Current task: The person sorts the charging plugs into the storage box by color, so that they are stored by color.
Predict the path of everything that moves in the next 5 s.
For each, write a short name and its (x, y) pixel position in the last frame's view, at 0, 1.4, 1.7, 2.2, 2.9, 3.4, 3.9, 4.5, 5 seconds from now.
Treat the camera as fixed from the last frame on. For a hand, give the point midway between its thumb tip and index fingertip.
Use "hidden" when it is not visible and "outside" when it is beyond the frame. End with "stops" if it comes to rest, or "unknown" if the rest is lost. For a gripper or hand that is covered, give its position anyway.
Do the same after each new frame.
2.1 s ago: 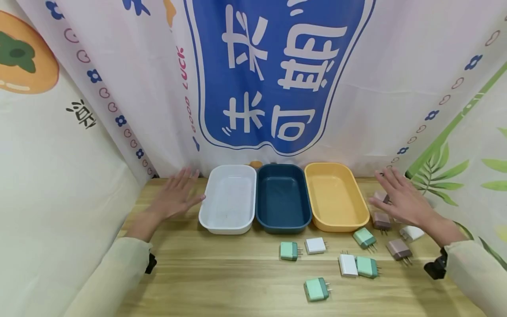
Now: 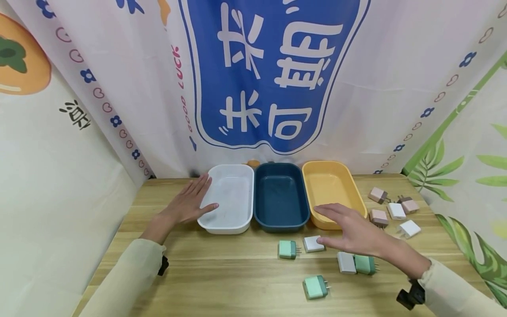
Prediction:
green charging plug: (288, 249) (288, 249) (288, 249) (287, 250) (286, 251) (281, 248) (275, 236) (265, 222) (259, 210)
right hand: (308, 223) (282, 251) (279, 250) (277, 251) (276, 250) (271, 248) (265, 237) (256, 222) (250, 210)

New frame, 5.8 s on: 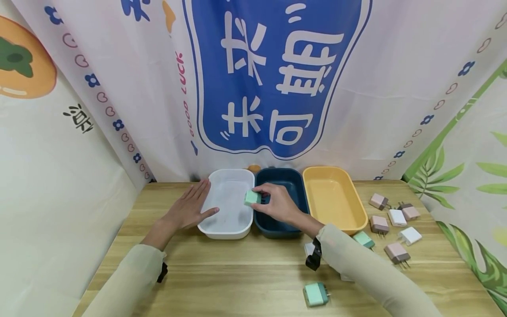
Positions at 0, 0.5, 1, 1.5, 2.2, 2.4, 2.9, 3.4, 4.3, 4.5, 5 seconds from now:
green charging plug: (253, 198) (247, 191) (241, 187) (238, 183) (238, 182) (238, 182) (236, 189) stops
right hand: (244, 198) (238, 192) (233, 188) (230, 183) (230, 182) (230, 182) (232, 182) (236, 184) (249, 197) (253, 204) (266, 218)

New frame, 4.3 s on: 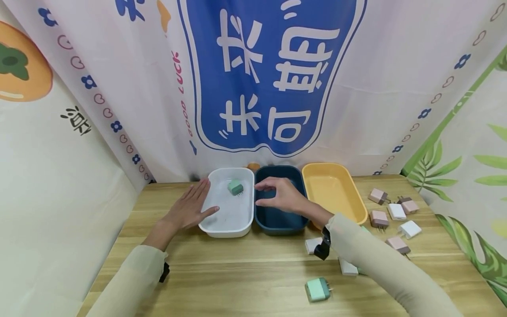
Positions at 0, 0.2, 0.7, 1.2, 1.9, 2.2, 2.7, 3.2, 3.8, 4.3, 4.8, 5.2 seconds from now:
green charging plug: (318, 290) (318, 290) (318, 290) (318, 290) (318, 290) (318, 290) (318, 290) (318, 290) (317, 289) (316, 284) (310, 271) (301, 262)
right hand: (249, 196) (253, 202) (266, 216) (275, 234) (292, 259) (298, 269) (306, 279) (308, 284) (309, 289) (306, 285) (301, 272) (292, 262)

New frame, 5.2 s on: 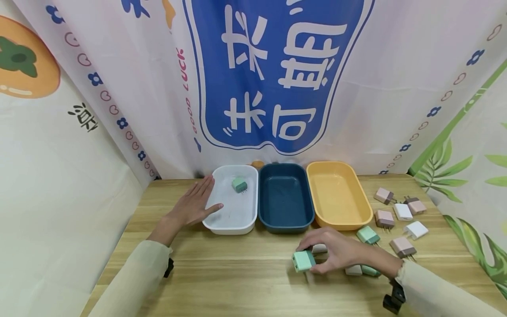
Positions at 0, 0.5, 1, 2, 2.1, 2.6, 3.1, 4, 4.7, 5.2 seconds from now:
green charging plug: (304, 261) (293, 251) (283, 244) (263, 219) (262, 216) (255, 206) (250, 199) (245, 190) (242, 187) (245, 201)
right hand: (295, 261) (286, 252) (275, 244) (255, 219) (254, 217) (248, 207) (243, 200) (238, 192) (236, 189) (236, 186)

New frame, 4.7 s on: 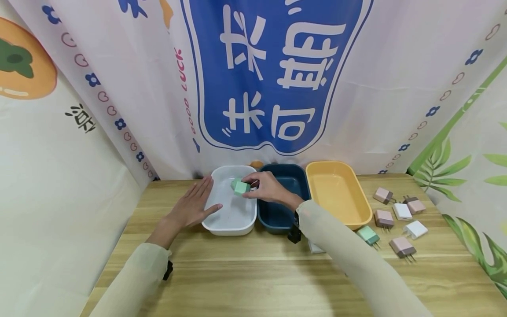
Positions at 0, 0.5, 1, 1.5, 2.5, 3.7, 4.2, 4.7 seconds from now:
green charging plug: (242, 188) (244, 201) stops
right hand: (235, 189) (236, 187) (241, 188) (255, 190) (278, 207) (313, 230) (328, 237) (340, 245)

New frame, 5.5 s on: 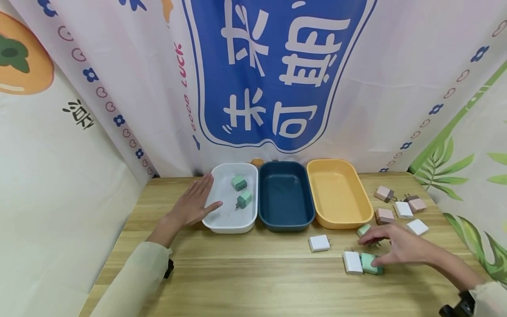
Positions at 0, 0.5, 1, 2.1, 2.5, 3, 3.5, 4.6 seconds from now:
green charging plug: (371, 263) (371, 263) (371, 263) (370, 261) (371, 256) (368, 248) (359, 242) (331, 229)
right hand: (356, 253) (359, 258) (359, 262) (359, 260) (360, 255) (357, 247) (347, 241) (321, 228)

